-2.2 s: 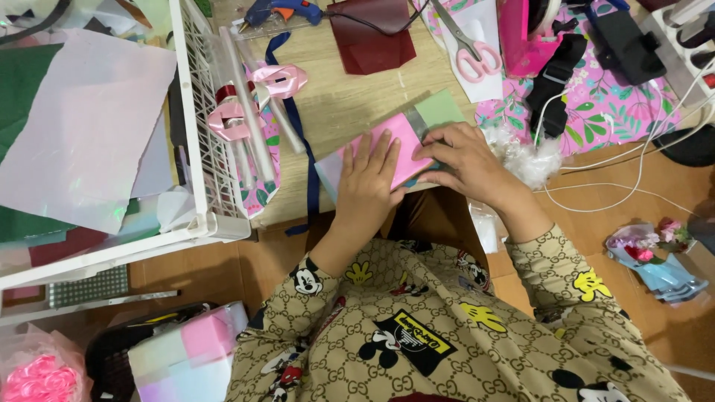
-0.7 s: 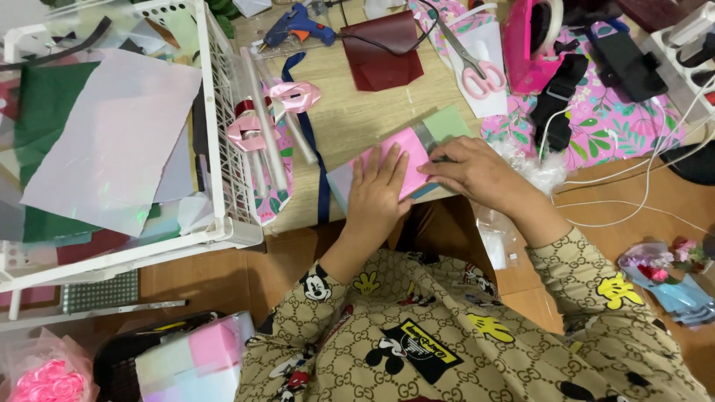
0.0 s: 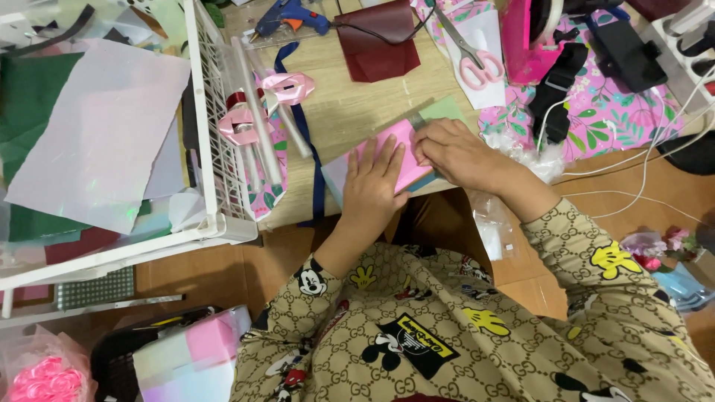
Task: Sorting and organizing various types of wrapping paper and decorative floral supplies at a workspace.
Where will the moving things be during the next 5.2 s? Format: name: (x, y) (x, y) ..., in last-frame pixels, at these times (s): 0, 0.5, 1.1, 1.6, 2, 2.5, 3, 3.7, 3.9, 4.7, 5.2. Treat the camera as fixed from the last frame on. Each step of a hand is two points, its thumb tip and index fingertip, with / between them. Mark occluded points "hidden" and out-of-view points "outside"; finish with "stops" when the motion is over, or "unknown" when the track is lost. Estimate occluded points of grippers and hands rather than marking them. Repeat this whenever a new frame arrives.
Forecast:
bundle of folded pastel wrapping paper: (397, 155) (397, 154) (398, 154) (399, 154) (404, 151) (413, 143) (414, 150) (394, 124) (392, 123) (384, 137) (388, 133)
left hand: (404, 195)/(402, 146) (403, 196)/(401, 147) (403, 199)/(402, 148) (414, 212)/(403, 145) (371, 221)/(397, 147) (338, 167)/(349, 131) (338, 163)/(351, 139) (341, 143)/(347, 125) (342, 145)/(350, 126) (410, 155)/(421, 121) (413, 127)/(414, 119)
right hand: (417, 163)/(425, 157) (429, 180)/(430, 146) (432, 175)/(431, 173) (438, 191)/(437, 186) (446, 183)/(446, 180) (502, 170)/(511, 167) (502, 179)/(513, 183) (493, 160)/(523, 121) (489, 151)/(489, 115) (447, 146)/(452, 137) (442, 118)/(441, 110)

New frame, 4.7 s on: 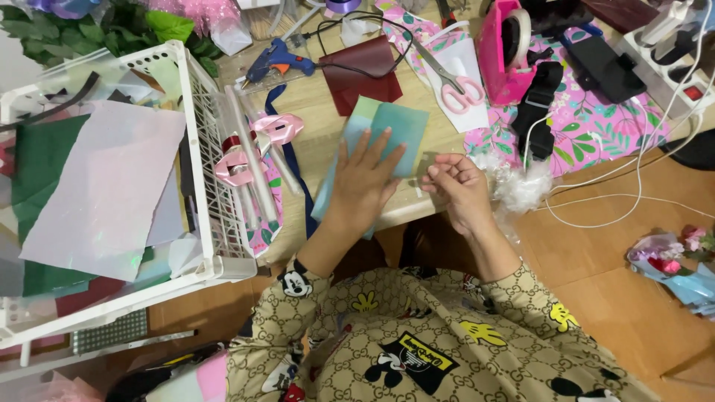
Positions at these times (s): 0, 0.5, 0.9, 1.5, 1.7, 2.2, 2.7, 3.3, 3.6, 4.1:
left hand: (397, 181)/(403, 148) (396, 154)/(397, 147) (392, 127)/(393, 133) (335, 115)/(333, 128) (338, 118)/(336, 131) (332, 119)/(332, 130) (347, 149)/(344, 156) (341, 141)/(344, 171) (354, 153)/(353, 174) (376, 151)/(373, 163)
right hand: (432, 169)/(436, 159) (422, 144)/(421, 136) (415, 137)/(414, 133) (507, 170)/(521, 169) (500, 182)/(518, 176) (492, 175)/(507, 163) (429, 170)/(433, 144) (369, 179)/(371, 178) (370, 182)/(375, 179) (375, 202)/(378, 176)

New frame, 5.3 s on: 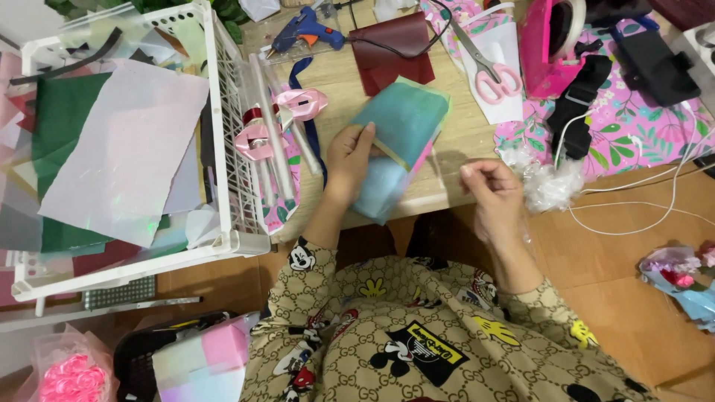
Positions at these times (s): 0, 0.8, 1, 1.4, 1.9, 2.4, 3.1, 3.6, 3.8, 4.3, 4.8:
left hand: (369, 124)/(376, 146) (389, 133)/(371, 160) (390, 134)/(383, 163) (392, 139)/(381, 167) (390, 138)/(380, 164) (388, 138)/(378, 167) (390, 139)/(380, 167) (386, 138)/(379, 159) (388, 136)/(380, 155) stops
right hand: (462, 166)/(468, 165) (518, 228)/(533, 182) (486, 179)/(497, 151) (430, 109)/(434, 103) (431, 85)/(437, 86) (516, 94)/(520, 82) (531, 202)/(554, 175) (413, 124)/(418, 94) (410, 126)/(411, 109) (418, 115)/(418, 94) (409, 114)/(413, 108)

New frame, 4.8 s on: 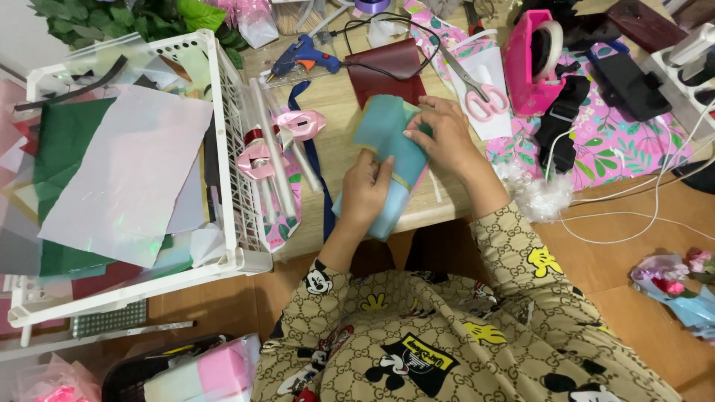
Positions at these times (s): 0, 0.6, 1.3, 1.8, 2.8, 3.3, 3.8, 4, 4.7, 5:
left hand: (388, 157)/(382, 171) (389, 160)/(381, 175) (389, 160)/(377, 175) (389, 157)/(380, 176) (418, 169)/(404, 158) (412, 171)/(407, 152) (417, 177)/(402, 163) (416, 189)/(392, 172) (411, 182)/(391, 178) (411, 183)/(390, 177)
right hand: (407, 134)/(411, 128) (413, 140)/(423, 138) (536, 177)/(543, 183) (525, 185)/(544, 172) (531, 189)/(525, 175) (553, 213)/(541, 194) (487, 205)/(495, 201) (405, 219)/(423, 200) (416, 205)/(421, 203) (424, 205)/(428, 203)

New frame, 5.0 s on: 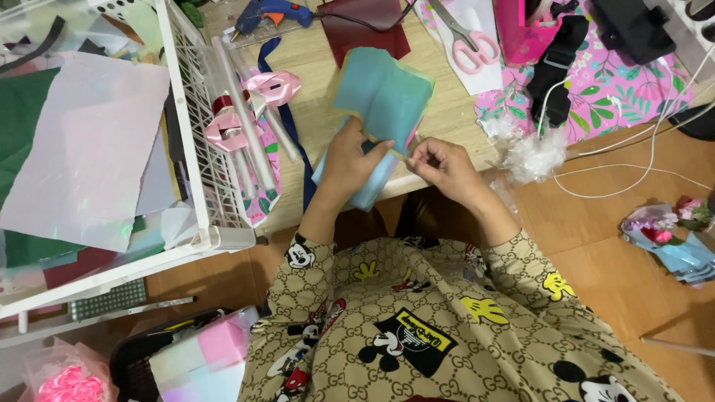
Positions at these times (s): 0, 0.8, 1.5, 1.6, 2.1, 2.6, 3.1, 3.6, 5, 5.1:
left hand: (392, 144)/(369, 138) (392, 137)/(369, 133) (387, 141)/(364, 136) (385, 136)/(360, 128) (365, 141)/(350, 121) (362, 142)/(351, 113) (354, 136)/(346, 116) (379, 141)/(333, 75) (428, 138)/(414, 92) (431, 142)/(409, 87)
right hand: (408, 167)/(412, 165) (537, 162)/(538, 155) (453, 140)/(450, 123) (428, 123)/(437, 90) (433, 109)/(437, 82) (430, 115)/(433, 95) (405, 139)/(423, 98) (408, 163)/(436, 102) (411, 167)/(446, 117) (411, 167)/(446, 117)

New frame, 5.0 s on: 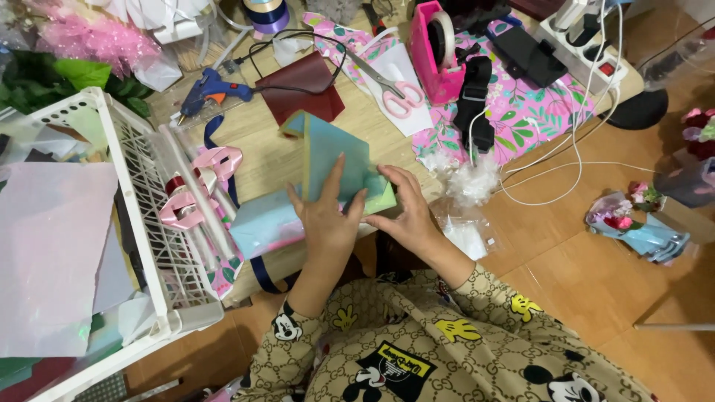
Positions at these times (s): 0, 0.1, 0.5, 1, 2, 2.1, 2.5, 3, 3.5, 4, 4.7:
bundle of folded pastel wrapping paper: (322, 190) (322, 191) (320, 196) (324, 189) (316, 182) (315, 184) (310, 183) (304, 182) (303, 182) (311, 183) (315, 183)
left hand: (367, 191)/(343, 155) (370, 193)/(338, 151) (365, 199)/(329, 153) (364, 195)/(326, 146) (356, 173)/(335, 124) (356, 172)/(336, 124) (344, 172)/(320, 127) (342, 167)/(317, 124) (345, 167)/(322, 126) (349, 170)/(333, 135) (334, 165)/(320, 130)
right hand: (360, 218)/(380, 168) (360, 218)/(381, 168) (360, 220)/(380, 169) (361, 215)/(381, 165) (358, 184)/(363, 177) (359, 183)/(364, 175) (373, 181)/(370, 177) (369, 187)/(357, 184) (360, 186)/(361, 183) (378, 175)/(375, 173) (472, 192)/(474, 187)

